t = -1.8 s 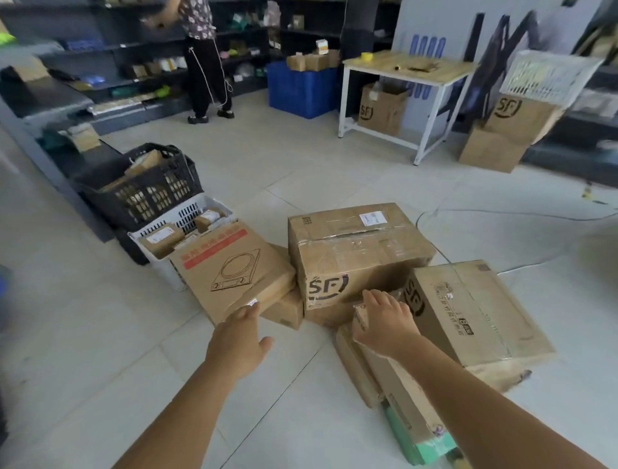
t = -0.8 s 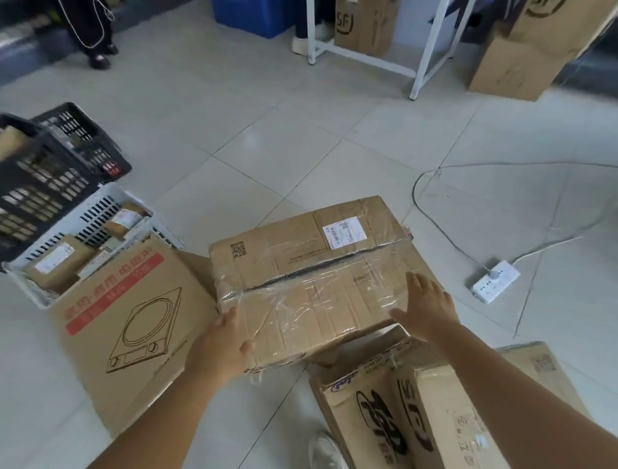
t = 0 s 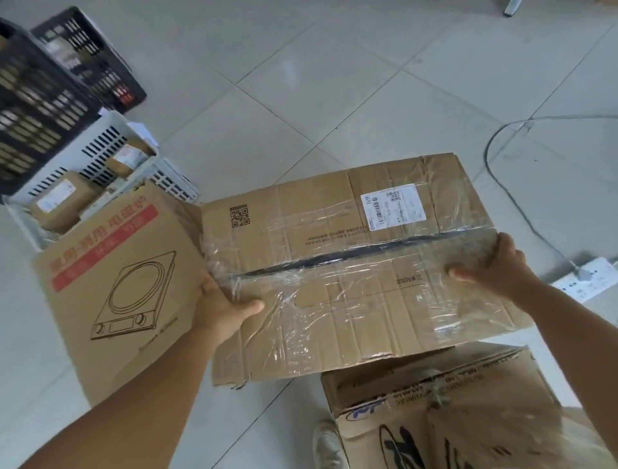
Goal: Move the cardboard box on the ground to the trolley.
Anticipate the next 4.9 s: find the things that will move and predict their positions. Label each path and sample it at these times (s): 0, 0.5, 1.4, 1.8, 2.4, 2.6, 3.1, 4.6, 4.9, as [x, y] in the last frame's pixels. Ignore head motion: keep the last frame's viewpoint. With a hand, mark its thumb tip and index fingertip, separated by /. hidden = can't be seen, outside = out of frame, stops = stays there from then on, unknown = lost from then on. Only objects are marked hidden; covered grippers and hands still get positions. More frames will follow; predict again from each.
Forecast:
large taped SF cardboard box: [352, 266] [350, 262] outside hidden hidden hidden hidden hidden hidden
left hand: [263, 302]/[202, 271] [245, 304]/[189, 266] unknown
right hand: [447, 276]/[492, 240] [464, 271]/[517, 231] outside/[301, 368] unknown

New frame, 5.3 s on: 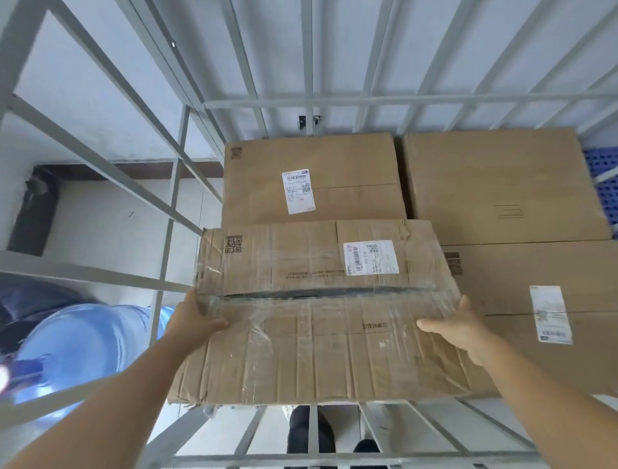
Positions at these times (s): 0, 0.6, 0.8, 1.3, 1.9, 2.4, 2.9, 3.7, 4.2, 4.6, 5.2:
left hand: [228, 329]/[205, 299] [237, 341]/[213, 299] [245, 339]/[219, 302] [281, 334]/[261, 287] [480, 376]/[482, 282] unknown
right hand: [418, 325]/[465, 295] [390, 338]/[437, 315] [391, 338]/[436, 311] [399, 335]/[426, 290] [610, 402]/outside unknown

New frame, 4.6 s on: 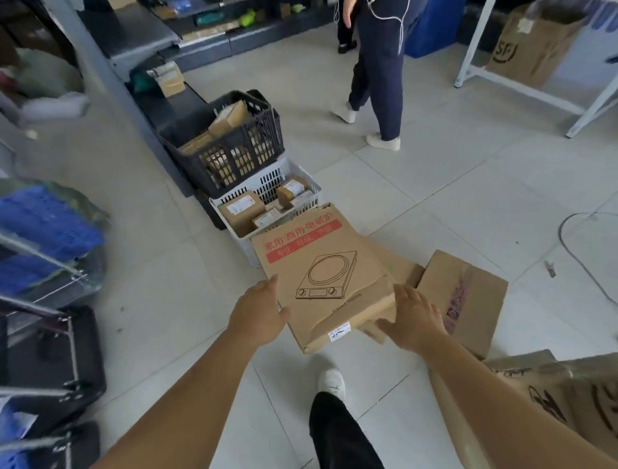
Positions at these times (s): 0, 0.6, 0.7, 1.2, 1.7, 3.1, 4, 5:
induction cooker box with red stripe: [322, 274] [322, 274] [322, 274] [318, 273] [323, 285] [403, 298] hidden hidden
left hand: [291, 300]/[278, 269] [283, 227]/[279, 208] [283, 224]/[282, 206] [286, 228]/[290, 213] [290, 243]/[290, 219] [354, 201]/[370, 170] outside unknown
right hand: [376, 314]/[395, 280] [352, 258]/[378, 248] [350, 259]/[379, 252] [328, 292]/[359, 303] [329, 310]/[362, 323] [371, 380]/[424, 442] unknown

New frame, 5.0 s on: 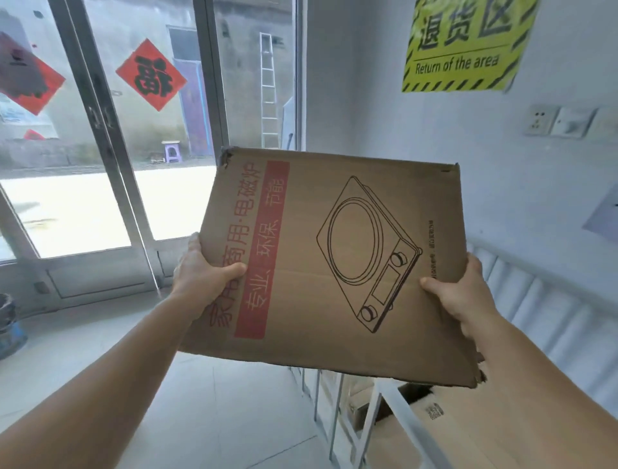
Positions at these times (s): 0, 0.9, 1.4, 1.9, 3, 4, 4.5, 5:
induction cooker box with red stripe: [333, 263] [409, 241] [423, 262] [420, 276] [397, 315] [410, 312] [436, 325] [511, 392]
left hand: [248, 263]/[216, 244] [362, 208]/[345, 193] [383, 228]/[373, 211] [387, 243]/[384, 228] [376, 280]/[377, 270] [384, 280]/[378, 273] [402, 291]/[400, 282] [455, 340]/[451, 327]
right hand: [422, 276]/[461, 251] [461, 257]/[502, 254] [466, 277]/[500, 279] [449, 292]/[473, 293] [424, 329]/[445, 336] [428, 332]/[438, 339] [462, 350]/[477, 356] [557, 444]/[585, 464]

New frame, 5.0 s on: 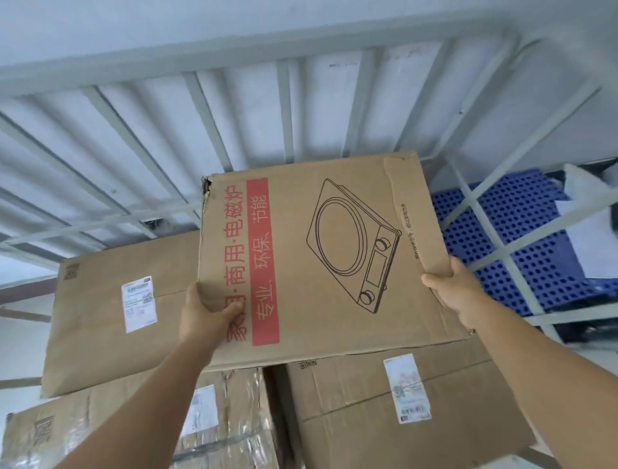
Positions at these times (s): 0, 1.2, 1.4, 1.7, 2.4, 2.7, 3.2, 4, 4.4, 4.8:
induction cooker box with red stripe: [326, 256] [364, 247] [373, 231] stops
left hand: [243, 302]/[212, 285] [330, 294]/[295, 266] [355, 302]/[328, 260] [396, 343]/[373, 277] unknown
right hand: [421, 276]/[434, 258] [438, 264]/[471, 237] [444, 284]/[472, 247] [500, 341]/[530, 283] unknown

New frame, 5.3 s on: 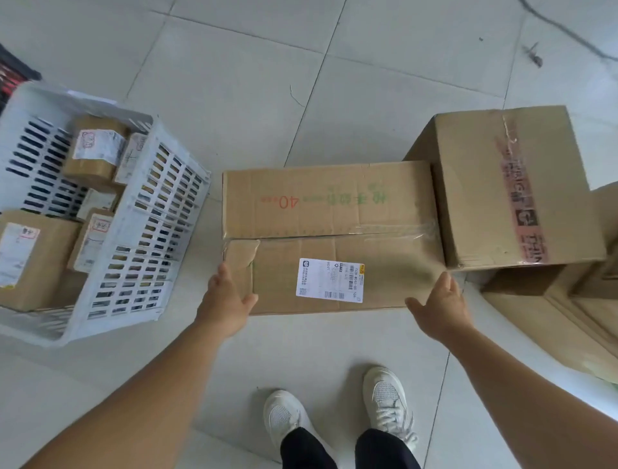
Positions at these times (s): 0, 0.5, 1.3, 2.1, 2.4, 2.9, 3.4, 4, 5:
cardboard box with green print and red 40: [330, 239] [323, 238] [304, 250] [272, 315] outside hidden hidden hidden hidden
left hand: [254, 290]/[218, 258] [247, 287]/[208, 257] [228, 278]/[176, 254] outside unknown
right hand: [407, 296]/[447, 273] [377, 283]/[440, 267] [360, 250]/[392, 220] [456, 294]/[488, 167] unknown

